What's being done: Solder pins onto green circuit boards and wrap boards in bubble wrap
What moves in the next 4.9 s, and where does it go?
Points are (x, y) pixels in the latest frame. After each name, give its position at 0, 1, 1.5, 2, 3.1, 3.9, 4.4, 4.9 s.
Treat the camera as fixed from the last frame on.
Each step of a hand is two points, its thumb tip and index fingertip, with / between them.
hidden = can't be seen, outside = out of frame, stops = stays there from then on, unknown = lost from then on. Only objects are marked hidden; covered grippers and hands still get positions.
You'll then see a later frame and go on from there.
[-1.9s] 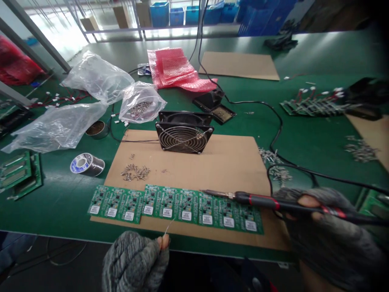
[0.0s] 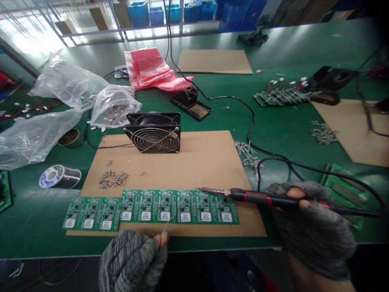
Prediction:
black and red soldering iron: hidden (264, 201) (279, 201) (288, 207) (286, 206) (302, 210) (313, 213) (311, 213)
piece of solder wire: (165, 227) (165, 226) (163, 226) (186, 227) (190, 222) (191, 219) (210, 220) (208, 219)
left hand: (157, 238)/(159, 240) (160, 234)/(160, 240) (153, 235)/(159, 237) (178, 235)/(183, 241) (182, 229)/(189, 231) (181, 227)/(186, 229) (205, 226)/(208, 231) (201, 228)/(208, 228)

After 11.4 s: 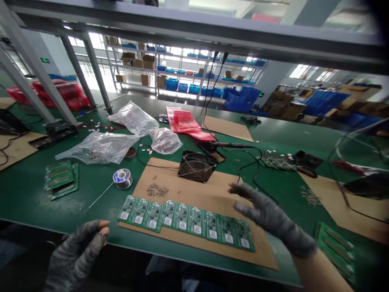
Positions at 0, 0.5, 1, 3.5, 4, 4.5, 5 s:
piece of solder wire: hidden (69, 236) (29, 248) hidden hidden hidden (124, 195)
green three-board circuit panel: (229, 231) (232, 226) (188, 213) hidden hidden hidden hidden
green circuit panel with three displays: (336, 250) (336, 250) (336, 250) (336, 250) (328, 244) (246, 229) (149, 225)
left hand: (105, 235)/(102, 225) (102, 237)/(100, 227) (65, 258)/(62, 248) unknown
right hand: (234, 202)/(231, 185) (236, 238)/(234, 214) (197, 229)/(195, 207) (321, 242)/(337, 240) (331, 255)/(352, 249) (261, 256)/(266, 223) (202, 202)/(199, 191)

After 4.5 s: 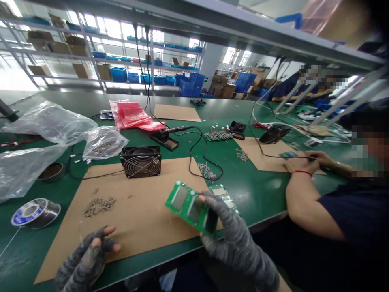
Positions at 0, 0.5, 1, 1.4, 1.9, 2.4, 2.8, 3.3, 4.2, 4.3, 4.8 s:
piece of solder wire: hidden (14, 246) outside outside outside hidden hidden hidden hidden hidden (73, 242)
green circuit panel with three displays: (192, 208) (81, 261) (55, 268) (52, 269) (53, 267) (101, 248) (88, 257) (88, 257) (99, 254) (99, 261) (116, 272)
small bunch of metal pins: (100, 206) (100, 206) (100, 206) (100, 206) (96, 181) (92, 182) (79, 189) (51, 221) (119, 229) (121, 229) (147, 225)
left hand: (107, 239)/(109, 226) (65, 245)/(70, 238) (26, 256)/(44, 246) (26, 254)/(48, 245) (52, 241)/(66, 236) (103, 222)/(107, 219) (52, 224)/(60, 216) (47, 215)/(63, 220) (97, 236)/(101, 224) (106, 234)/(112, 224) (113, 253)/(116, 241)
right hand: (204, 228)/(202, 197) (149, 200)/(144, 189) (107, 188)/(102, 186) (94, 190)/(99, 185) (98, 184)/(101, 179) (93, 187)/(97, 182) (84, 192)/(85, 190) (67, 216)/(68, 214) (117, 230)/(124, 227) (118, 229)/(125, 226) (147, 230)/(153, 225)

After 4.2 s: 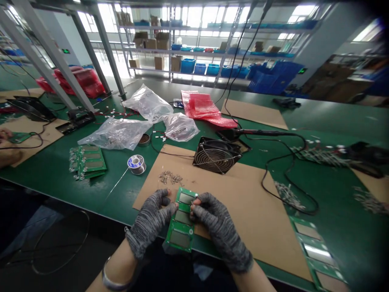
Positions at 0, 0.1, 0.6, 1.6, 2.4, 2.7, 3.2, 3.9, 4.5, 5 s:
green circuit panel with three displays: (183, 219) (186, 224) (213, 247) (228, 240) (223, 238) (221, 241) (228, 252) (224, 253) (231, 251) (227, 251)
small bunch of metal pins: (193, 208) (194, 208) (227, 220) (229, 221) (227, 221) (231, 224) (234, 229) (235, 232) (237, 230) (234, 231)
left hand: (177, 203)/(174, 194) (186, 206)/(185, 200) (200, 227)/(198, 217) (215, 245)/(206, 229) (210, 248)/(204, 232) (204, 250)/(202, 232) (212, 256)/(209, 240) (209, 254)/(202, 236) (214, 257)/(216, 243) (211, 257)/(213, 244)
right hand: (192, 207)/(194, 207) (193, 207)/(196, 207) (232, 226)/(236, 225) (234, 227)/(235, 225) (232, 226)/(233, 224) (236, 232)/(237, 230) (238, 236)/(239, 234) (241, 239)/(242, 235) (243, 236)/(243, 234) (240, 236)/(240, 234)

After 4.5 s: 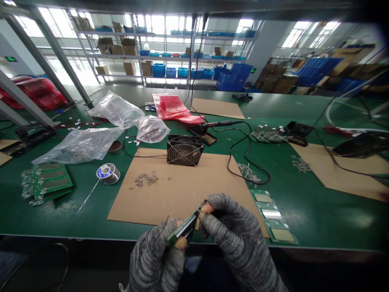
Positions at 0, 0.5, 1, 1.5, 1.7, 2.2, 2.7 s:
green circuit panel with three displays: (185, 228) (183, 229) (167, 234) (84, 252) (76, 250) (93, 241) (114, 243)
small bunch of metal pins: (201, 211) (198, 212) (193, 204) (163, 208) (150, 210) (118, 215) (141, 222)
left hand: (178, 239)/(178, 227) (175, 240)/(176, 228) (152, 235)/(148, 220) (62, 257)/(60, 248) (53, 248)/(54, 239) (82, 231)/(89, 219) (103, 234)/(103, 225)
right hand: (200, 213)/(202, 212) (199, 214)/(200, 213) (195, 207)/(195, 194) (131, 186)/(131, 185) (130, 189)/(126, 186) (118, 213)/(122, 212) (141, 222)/(144, 222)

